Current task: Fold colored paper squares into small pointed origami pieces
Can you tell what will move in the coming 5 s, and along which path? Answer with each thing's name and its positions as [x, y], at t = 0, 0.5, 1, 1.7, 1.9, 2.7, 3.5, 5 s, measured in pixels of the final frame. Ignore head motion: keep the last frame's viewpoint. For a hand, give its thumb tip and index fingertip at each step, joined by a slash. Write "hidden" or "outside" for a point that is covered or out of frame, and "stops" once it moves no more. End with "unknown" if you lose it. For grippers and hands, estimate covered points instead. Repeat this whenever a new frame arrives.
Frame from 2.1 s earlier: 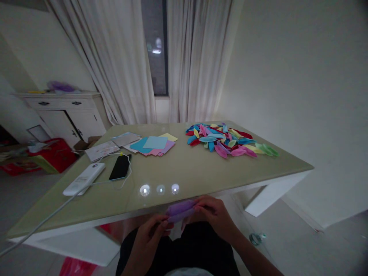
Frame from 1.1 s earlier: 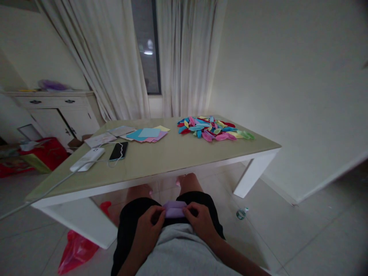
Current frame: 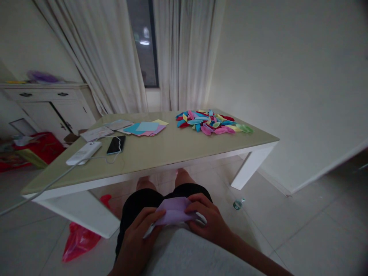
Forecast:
purple folded paper: [175, 211] [175, 214] [177, 214] [178, 201] [178, 202] [176, 207] [176, 210] [178, 168]
left hand: [159, 220]/[165, 213] [158, 227]/[171, 220] [165, 225]/[168, 223] [163, 211]/[164, 199] [166, 217]/[167, 209] [162, 223]/[161, 213] [161, 222]/[165, 219] [169, 172]/[168, 174]
right hand: [190, 222]/[185, 214] [193, 222]/[185, 215] [196, 224]/[187, 216] [186, 216]/[183, 208] [187, 217]/[185, 208] [189, 220]/[193, 206] [191, 220]/[190, 214] [189, 165]/[187, 169]

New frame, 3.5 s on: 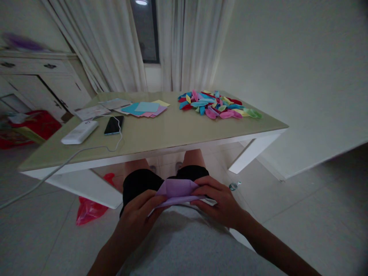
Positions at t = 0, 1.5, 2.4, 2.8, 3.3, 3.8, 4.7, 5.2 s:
purple folded paper: [178, 192] [180, 151] [180, 140] [177, 141] [176, 141] [166, 142] [176, 141] [176, 143]
left hand: [162, 202]/[166, 199] [170, 155]/[169, 157] [166, 146]/[165, 145] [165, 146]/[162, 144] [157, 143]/[154, 137] [178, 151]/[177, 143] [170, 148]/[168, 141] [169, 147]/[168, 148]
right hand: [193, 202]/[192, 197] [193, 149]/[189, 153] [193, 139]/[193, 141] [192, 140]/[190, 141] [190, 139]/[188, 137] [175, 142]/[178, 139] [193, 133]/[189, 134] [187, 142]/[187, 137]

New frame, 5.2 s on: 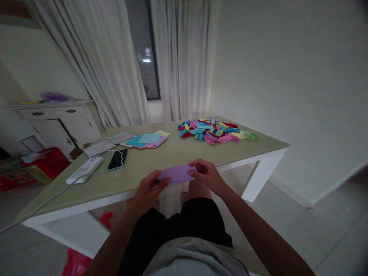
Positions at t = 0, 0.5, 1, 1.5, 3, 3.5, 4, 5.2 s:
purple folded paper: [177, 175] [175, 175] [180, 175] [174, 167] [173, 159] stops
left hand: [170, 180]/[168, 181] [169, 180]/[169, 180] [166, 176]/[168, 175] [166, 168]/[167, 168] [169, 157]/[170, 158] [167, 163]/[169, 157] [167, 158]/[165, 162] [167, 159]/[163, 163]
right hand: [187, 174]/[187, 167] [187, 174]/[187, 170] [187, 168]/[188, 170] [182, 163]/[181, 167] [177, 156]/[177, 155] [179, 160]/[176, 156] [176, 157]/[177, 158] [175, 155]/[178, 159]

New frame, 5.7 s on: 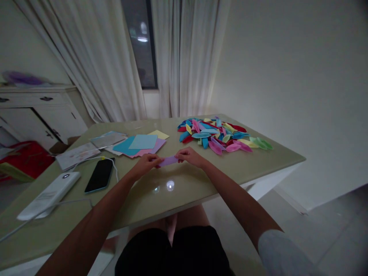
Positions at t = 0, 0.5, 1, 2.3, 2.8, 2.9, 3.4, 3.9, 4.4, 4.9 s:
left hand: [165, 158]/[161, 165] [160, 157]/[157, 164] [159, 159]/[159, 163] [159, 162]/[162, 160] [162, 160]/[164, 161] [160, 161]/[162, 164] [169, 166]/[164, 167] [166, 159]/[164, 160] [165, 159]/[164, 159] [164, 162]/[164, 159]
right hand: [174, 156]/[176, 160] [171, 154]/[173, 158] [174, 154]/[174, 157] [173, 162]/[172, 160] [167, 162]/[165, 158] [167, 165]/[164, 159] [166, 164]/[167, 163] [166, 161]/[167, 163] [166, 158]/[167, 159] [166, 158]/[166, 160]

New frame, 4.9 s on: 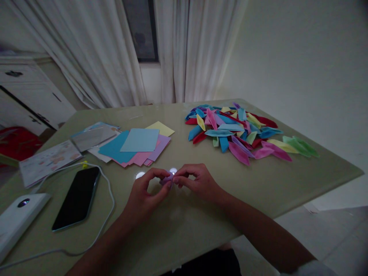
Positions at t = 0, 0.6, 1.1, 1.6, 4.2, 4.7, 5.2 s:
left hand: [169, 183]/[168, 177] [173, 190]/[169, 187] [173, 186]/[171, 186] [173, 188]/[170, 182] unknown
right hand: [172, 181]/[172, 181] [172, 185]/[171, 184] [172, 186]/[173, 185] [173, 188]/[173, 186] unknown

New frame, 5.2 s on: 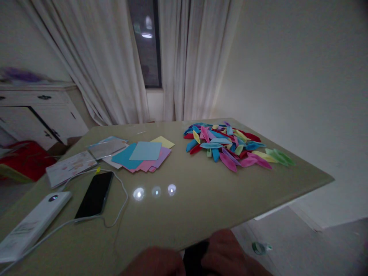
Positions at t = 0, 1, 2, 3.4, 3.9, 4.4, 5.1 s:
light blue paper square: [145, 151] [156, 159] [161, 161] [172, 166] [168, 163] [165, 157] [166, 185]
stack of colored paper squares: [139, 158] [143, 155] [145, 156] [147, 149] stops
left hand: [176, 260]/[174, 258] [151, 169]/[143, 162] [153, 171]/[149, 164] unknown
right hand: outside/[201, 269] [165, 179]/[165, 165] [167, 178]/[167, 166] [186, 157]/[179, 153] [176, 162]/[175, 157] [177, 158]/[180, 163] [173, 168]/[172, 158]

